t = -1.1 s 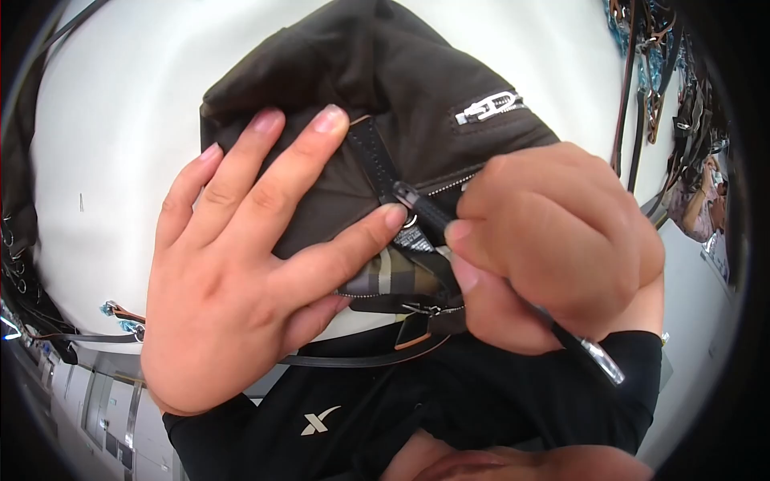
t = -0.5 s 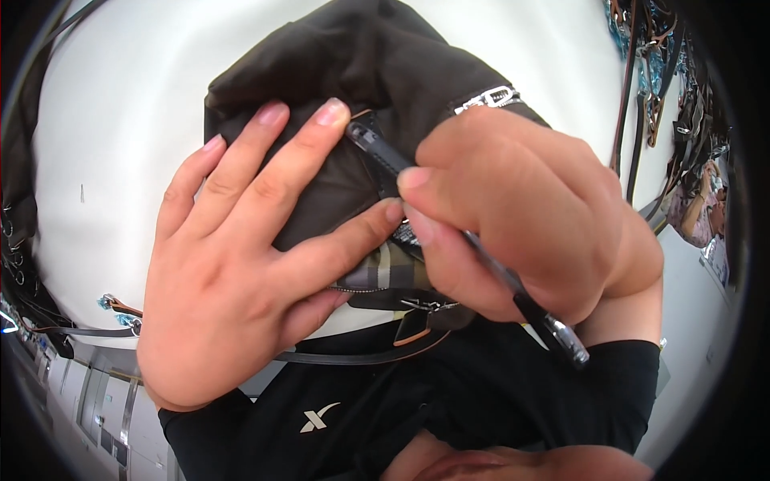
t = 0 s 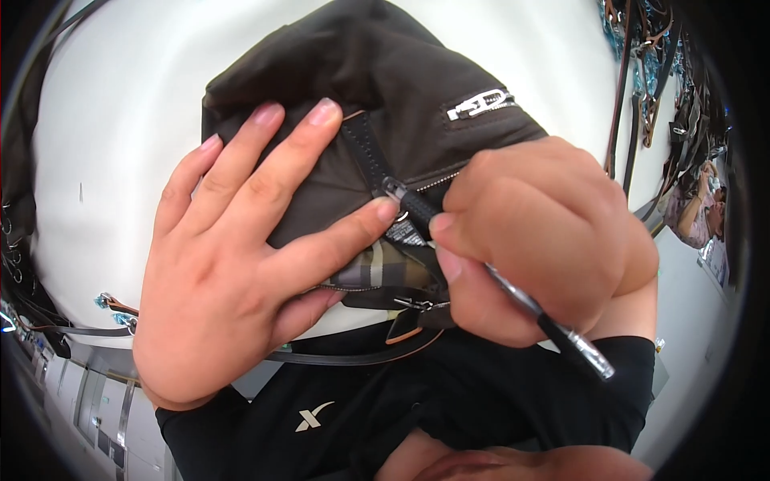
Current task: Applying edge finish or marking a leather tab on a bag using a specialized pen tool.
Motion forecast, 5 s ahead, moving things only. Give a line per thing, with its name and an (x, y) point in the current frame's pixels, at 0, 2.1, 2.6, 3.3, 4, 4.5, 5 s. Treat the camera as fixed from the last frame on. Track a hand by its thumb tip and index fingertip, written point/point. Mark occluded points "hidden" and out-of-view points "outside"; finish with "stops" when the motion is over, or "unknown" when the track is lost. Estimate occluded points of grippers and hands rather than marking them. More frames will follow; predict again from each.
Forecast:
black and clear pen: (496, 277) (570, 297) (581, 324) (586, 337) (447, 268) (535, 273) (604, 322)
dark brown zip bag with strap: (367, 147) (337, 280) (333, 288) (348, 306) (317, 219) (245, 139) (220, 223)
left hand: (315, 295)/(326, 228) (255, 377)/(266, 412) (248, 334)/(225, 409) (239, 343)/(219, 420) (256, 348)/(274, 225) (317, 375)/(294, 145) (214, 409)/(139, 99)
right hand: (471, 231)/(457, 233) (505, 272)/(545, 303) (499, 305)/(559, 336) (507, 318)/(561, 358) (395, 286)/(442, 251) (406, 283)/(533, 229) (539, 319)/(603, 313)

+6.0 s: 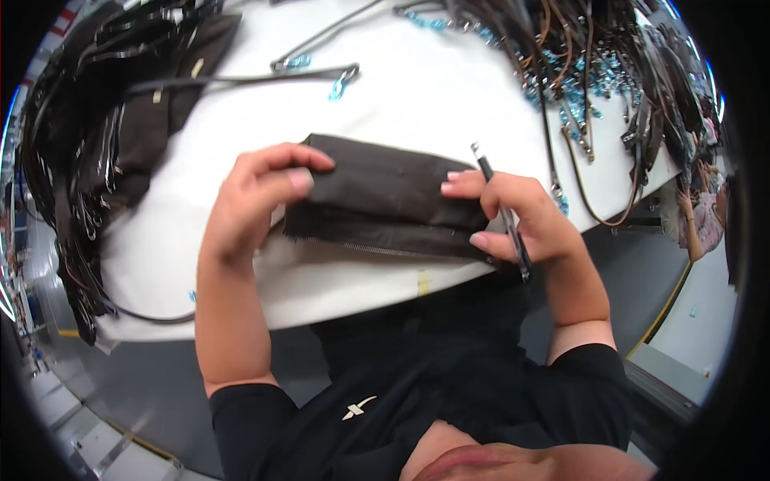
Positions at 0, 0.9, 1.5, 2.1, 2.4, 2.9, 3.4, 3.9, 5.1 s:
black and clear pen: (503, 210) (401, 60) (352, 11) (439, 96) (420, 101) (412, 99) (488, 125) (488, 209) (496, 177)
dark brown zip bag with strap: (387, 198) outside hidden hidden hidden hidden hidden hidden hidden
dark brown zip bag with strap: hidden (89, 61) (89, 61) (89, 61) (124, 54) (157, 63) (356, 223) (570, 348) (416, 263)
left hand: (300, 193)/(322, 170) (208, 152)/(208, 131) (291, 146)/(286, 140) (245, 115)/(235, 100) (135, 58)/(133, 45) (158, 41)/(158, 43) (448, 178)/(426, 158) (429, 243)/(402, 240) (388, 136)/(365, 146)

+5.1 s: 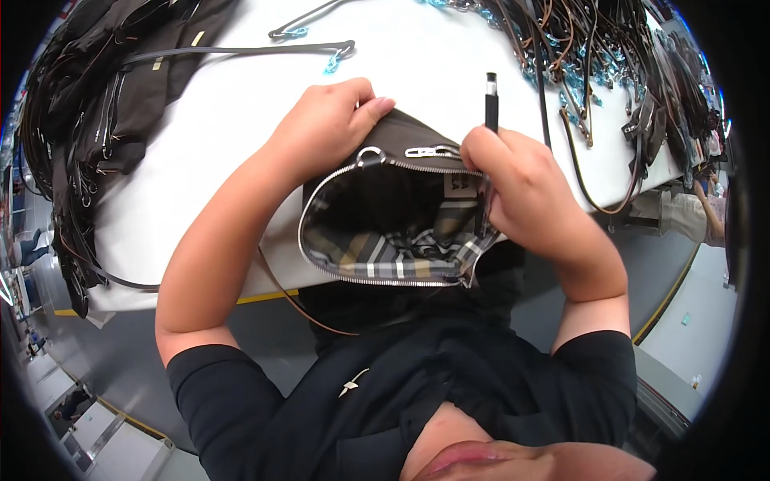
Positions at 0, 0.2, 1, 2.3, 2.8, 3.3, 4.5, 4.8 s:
black and clear pen: (490, 144) (480, 122) (421, 161) (449, 181) (436, 166) stops
dark brown zip bag with strap: (395, 198) (411, 184) (371, 118) (385, 152) (386, 151) stops
left hand: (384, 101)/(361, 111) (379, 91)/(348, 90) (352, 191)/(373, 145) (382, 232)/(376, 177) (375, 233)/(371, 180) (377, 233)/(373, 178) (379, 230)/(377, 174) (374, 225)/(377, 170)
right hand: (493, 172)/(478, 155) (485, 131)/(479, 113) (411, 177)/(419, 163) (434, 177)/(426, 164) (420, 163)/(411, 151) (423, 159)/(411, 147) (432, 159)/(421, 149) (431, 163)/(419, 151)

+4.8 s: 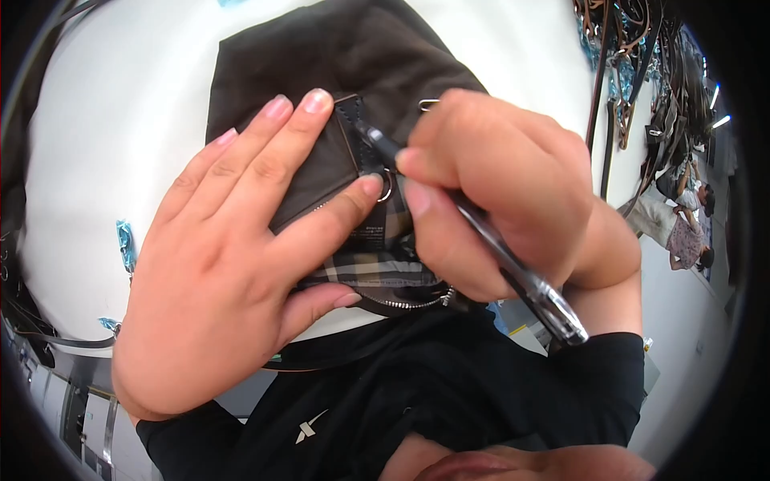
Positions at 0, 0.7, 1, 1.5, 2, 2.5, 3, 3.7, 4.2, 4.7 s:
black and clear pen: (472, 219) (476, 231) (464, 256) (454, 274) (457, 219) (464, 256) (460, 207) (481, 254) (475, 231) (479, 244)
left hand: (340, 277)/(340, 182) (355, 300)/(345, 201) (341, 302)/(333, 216) (328, 301)/(334, 217) (334, 300)/(345, 212) (339, 301)/(339, 210) (341, 300)/(343, 206) (341, 303)/(344, 203) (340, 301)/(343, 205) (340, 303)/(339, 207)
right hand: (449, 190)/(434, 179) (433, 198)/(434, 182) (413, 212)/(422, 208) (416, 216)/(418, 218) (415, 188)/(414, 188) (419, 204)/(419, 202) (414, 172)/(415, 162) (423, 195)/(424, 189) stops

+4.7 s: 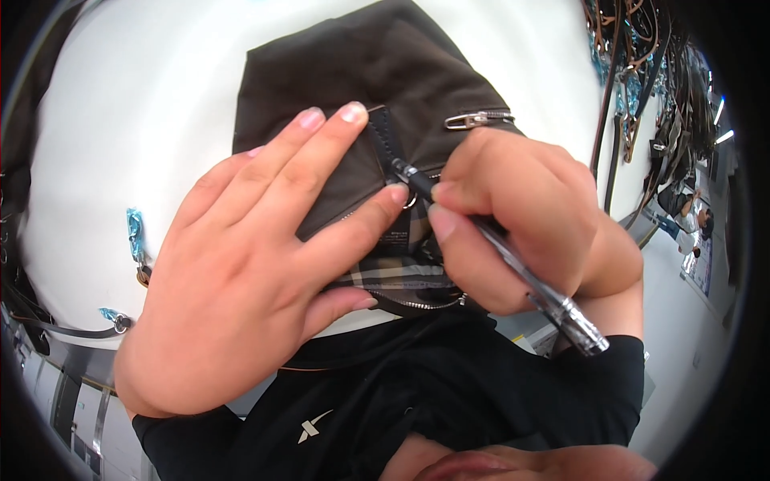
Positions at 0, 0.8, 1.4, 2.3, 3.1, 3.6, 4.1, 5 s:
black and clear pen: (499, 247) (498, 222) (501, 227) (601, 182) (661, 258) (609, 260) (537, 280) outside
dark brown zip bag with strap: (379, 147) (388, 147) (379, 146) (405, 160) (441, 102) (326, 25) (311, 157) hidden
left hand: (358, 301)/(364, 206) (353, 297)/(379, 199) (353, 298)/(373, 201) (262, 193)/(227, 204) (397, 356)/(426, 156) (273, 326)/(363, 55) (57, 117)/outside (92, 42)/outside
right hand: (450, 199)/(453, 193) (454, 189)/(452, 177) (447, 189)/(447, 178) (540, 182)/(575, 142) (606, 183)/(675, 129) (516, 266)/(588, 179) (440, 301)/(495, 242) unknown

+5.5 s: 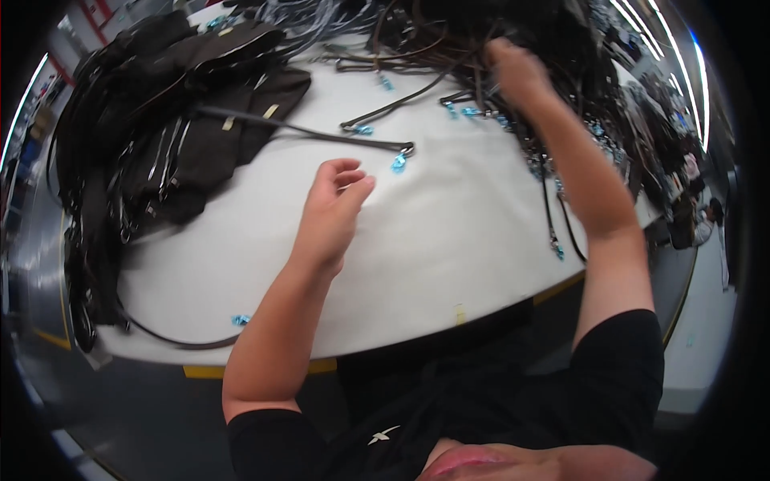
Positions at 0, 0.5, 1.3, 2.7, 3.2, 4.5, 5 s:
black and clear pen: (496, 75) (484, 170) (472, 179) hidden (546, 201) (512, 223) (490, 293)
dark brown zip bag with strap: (166, 192) (166, 192) (177, 180) (598, 244) (498, 287) (457, 274) (441, 314)
left hand: (371, 174)/(359, 162) (374, 183)/(358, 167) (194, 149)/(184, 160) (433, 424)/(437, 402) (476, 337)/(462, 307) (372, 306)/(372, 283) (443, 239)/(426, 249)
right hand: (512, 61)/(507, 54) (465, 163)/(474, 160) (450, 181)/(462, 178) (663, 189)/(660, 164) (518, 228)/(494, 198) (509, 237)/(500, 226) (487, 308)/(483, 302)

